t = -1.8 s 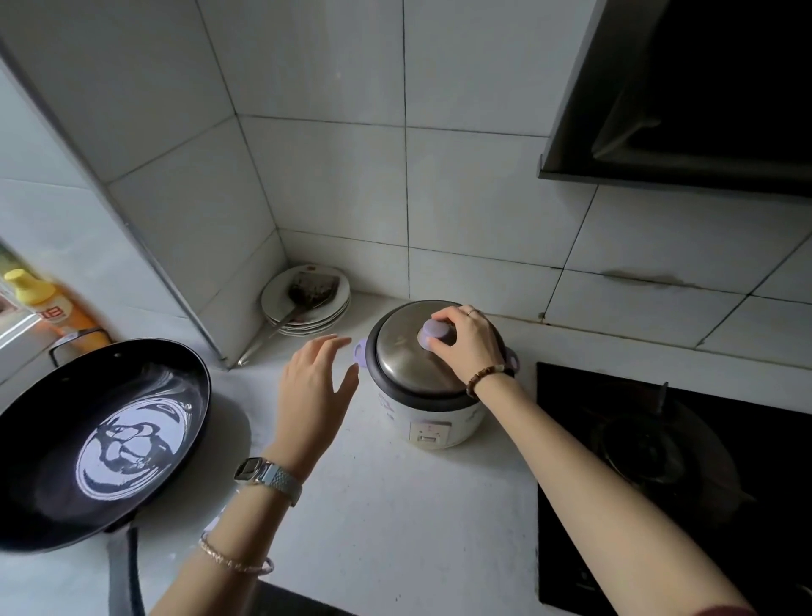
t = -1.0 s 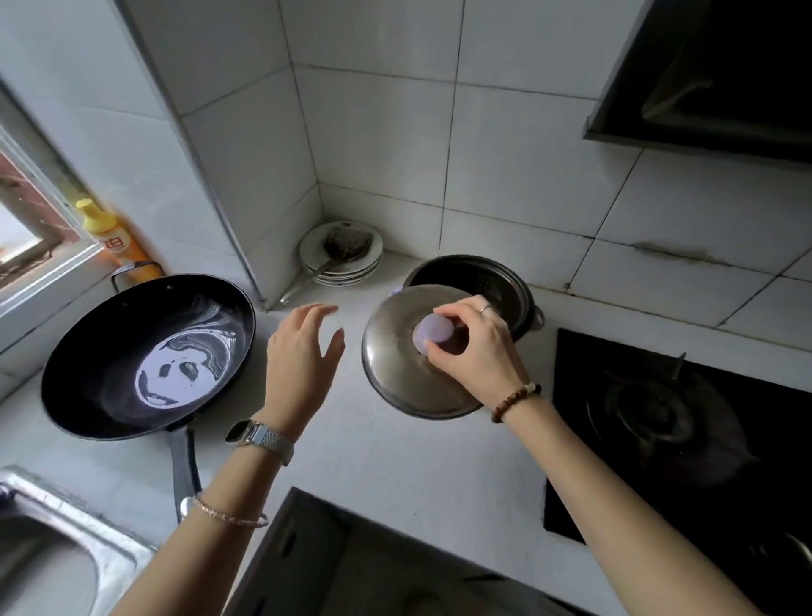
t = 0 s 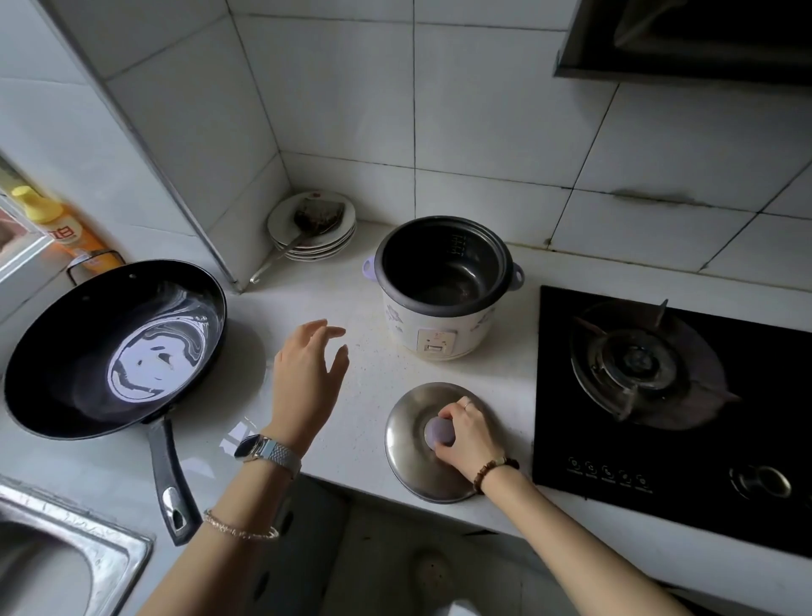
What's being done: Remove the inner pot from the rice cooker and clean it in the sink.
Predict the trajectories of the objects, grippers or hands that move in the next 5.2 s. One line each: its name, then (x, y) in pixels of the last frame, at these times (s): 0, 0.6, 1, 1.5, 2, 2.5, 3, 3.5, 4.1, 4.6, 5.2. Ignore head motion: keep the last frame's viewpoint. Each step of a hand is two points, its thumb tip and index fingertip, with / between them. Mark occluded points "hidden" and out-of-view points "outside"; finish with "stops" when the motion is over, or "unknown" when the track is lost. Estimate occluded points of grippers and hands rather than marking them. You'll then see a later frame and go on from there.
rice cooker inner pot: (443, 267) (443, 267) (448, 258) (452, 243) (377, 188) (55, 411) outside outside outside outside outside
left hand: (344, 350)/(341, 336) (371, 287)/(366, 282) (382, 279)/(377, 290) (384, 262)/(381, 268) (301, 222)/(295, 225) (7, 473)/outside outside outside outside outside outside
right hand: (435, 440)/(441, 417) (488, 295)/(495, 285) (499, 275)/(511, 274) (506, 262)/(511, 265) (456, 197)/(462, 197) (199, 334)/(208, 319) outside outside (13, 612)/(28, 610) (13, 615)/(19, 615) outside

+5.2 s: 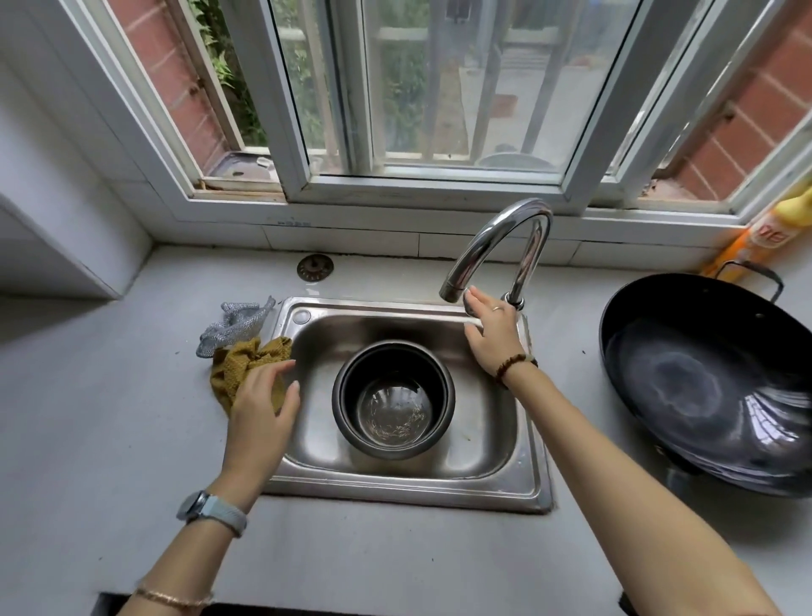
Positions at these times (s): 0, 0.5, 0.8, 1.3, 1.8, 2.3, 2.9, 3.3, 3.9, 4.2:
left hand: (293, 384)/(294, 364) (269, 394)/(270, 371) (269, 402)/(268, 383) (321, 419)/(320, 410) (338, 419)/(339, 416) (344, 391)/(330, 380) (345, 417)/(337, 406) (341, 393)/(331, 380) (338, 425)/(331, 415) (340, 393)/(325, 375)
right hand: (474, 324)/(468, 295) (481, 331)/(451, 292) (484, 334)/(459, 300) (471, 396)/(468, 388) (456, 403)/(455, 399) (448, 403)/(447, 404) (463, 386)/(457, 384) (459, 399)/(457, 403) (461, 377)/(460, 381) (453, 418)/(451, 426)

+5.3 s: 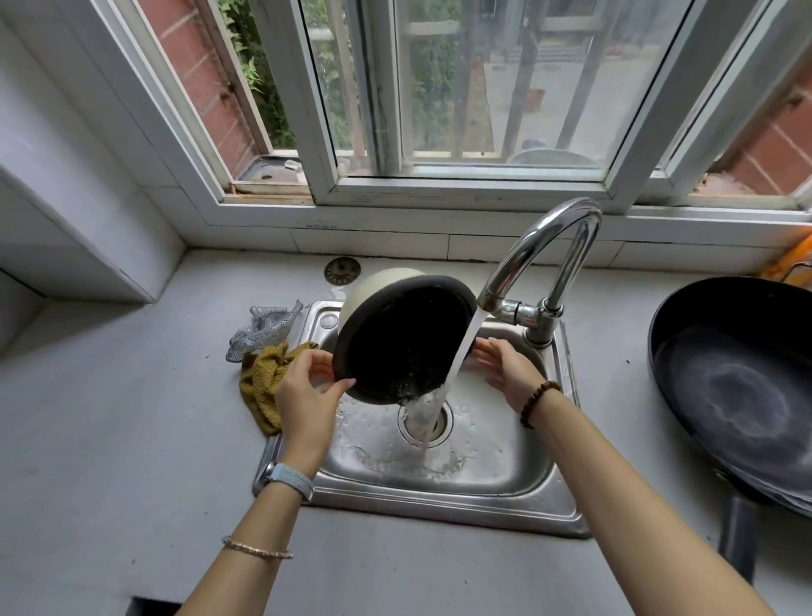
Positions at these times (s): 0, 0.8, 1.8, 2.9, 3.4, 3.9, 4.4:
rice cooker inner pot: (403, 335) (375, 281) (451, 423) (397, 360) (439, 355) (493, 401) (443, 430)
left hand: (354, 380)/(338, 364) (320, 348)/(299, 338) (389, 426)/(383, 419) (366, 376)/(354, 351) (389, 395)/(370, 381) (428, 437)/(422, 430) (389, 405)/(380, 400)
right hand: (490, 341)/(465, 341) (465, 291)/(439, 288) (519, 392)/(513, 387) (469, 360)/(451, 364) (519, 343)/(507, 330) (551, 372)/(554, 357) (517, 431)/(527, 427)

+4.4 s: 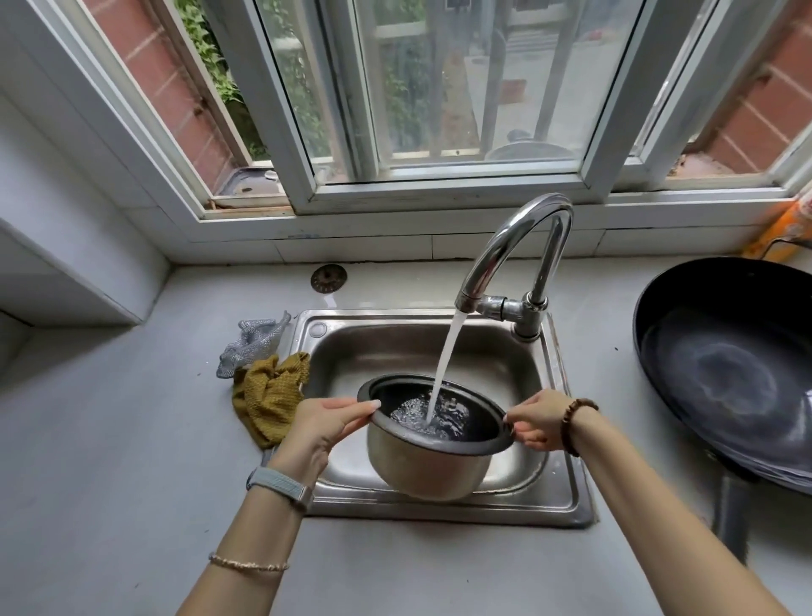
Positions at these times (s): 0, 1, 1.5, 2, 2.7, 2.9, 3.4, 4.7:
rice cooker inner pot: (434, 432) (379, 342) (374, 311) (374, 297) (326, 358) (306, 353) (312, 415) (452, 411)
left hand: (378, 411)/(369, 406) (341, 381)/(331, 359) (329, 371)/(327, 351) (324, 368)/(323, 349) (338, 394)/(325, 373) (309, 397)/(299, 375) (285, 476)/(294, 456) (389, 427)/(370, 411)
right hand: (510, 426)/(518, 422) (455, 346)/(437, 350) (448, 322)/(430, 328) (437, 305)/(429, 312) (475, 353)/(447, 373) (482, 381)/(469, 386) (450, 426)/(437, 439) (502, 468)/(492, 459)

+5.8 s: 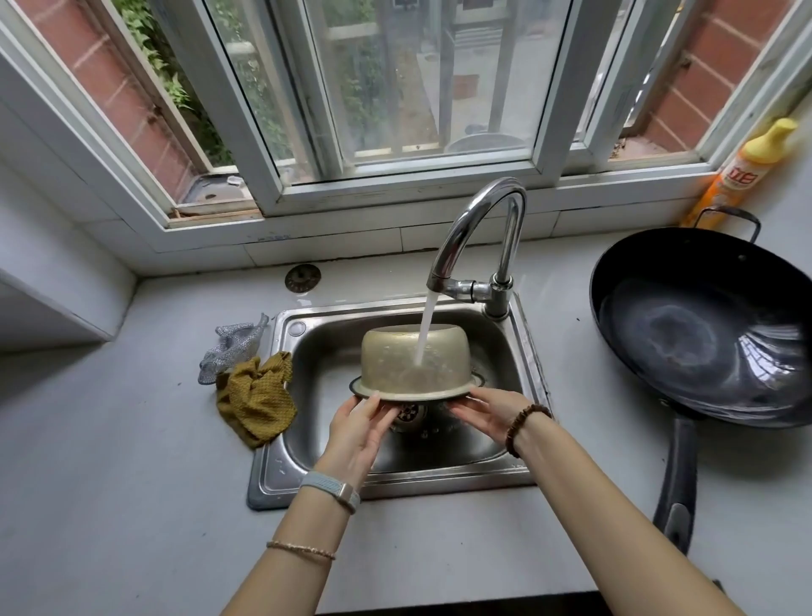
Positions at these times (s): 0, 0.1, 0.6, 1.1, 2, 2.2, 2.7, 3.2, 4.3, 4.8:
rice cooker inner pot: (416, 363) (402, 364) (359, 377) (429, 370) (366, 409) (359, 421) (362, 433) (372, 441) (451, 419) (454, 416)
left hand: (378, 395)/(381, 387) (365, 398)/(369, 390) (321, 415)/(328, 409) (396, 391)/(384, 388) (324, 462)/(333, 452) (312, 486)/(301, 472) (308, 502)/(297, 473) (312, 498)/(317, 476) (406, 430)/(390, 400) (412, 422)/(394, 390)
right hand: (464, 393)/(457, 393) (451, 389)/(446, 390) (405, 395)/(403, 401) (478, 401)/(471, 403) (424, 423)/(423, 433) (418, 435)/(420, 444) (422, 459)/(426, 464) (436, 467)/(440, 479) (489, 491)/(484, 493) (485, 493)/(478, 490)

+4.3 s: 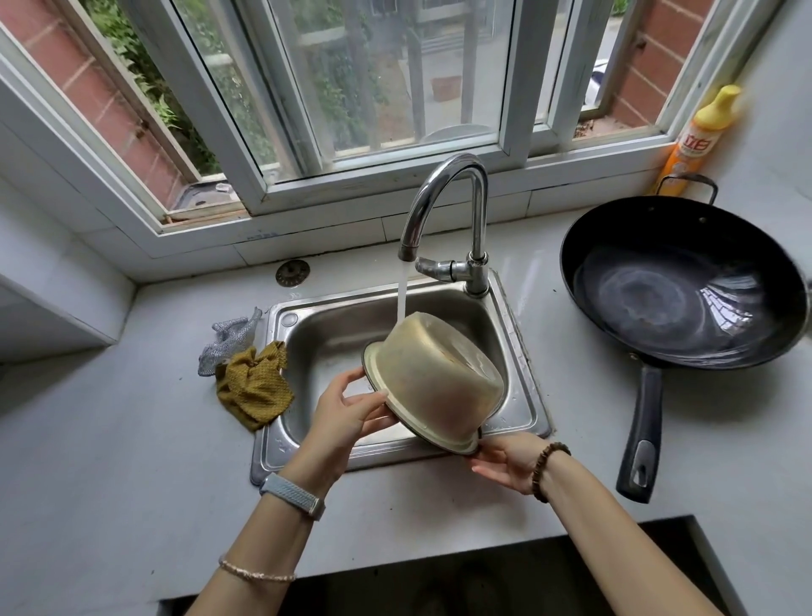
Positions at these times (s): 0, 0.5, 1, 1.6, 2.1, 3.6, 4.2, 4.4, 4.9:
rice cooker inner pot: (433, 382) (435, 379) (407, 376) (353, 366) (305, 362) (290, 349) (344, 384) (374, 387) (427, 354)
left hand: (389, 391)/(374, 368) (393, 382)/(377, 357) (356, 400)/(354, 385) (313, 426)/(321, 418) (251, 419)/(265, 415) (200, 343)/(193, 344) (287, 350)/(275, 359) (318, 351)/(303, 362) (371, 356)/(363, 360)
right hand: (473, 448)/(469, 449) (470, 450)/(463, 447) (462, 422)/(460, 428) (408, 357)/(407, 372) (385, 373)/(385, 372) (363, 336)/(373, 324) (417, 375)/(417, 369) (442, 371)/(442, 367) (482, 326)/(485, 312)

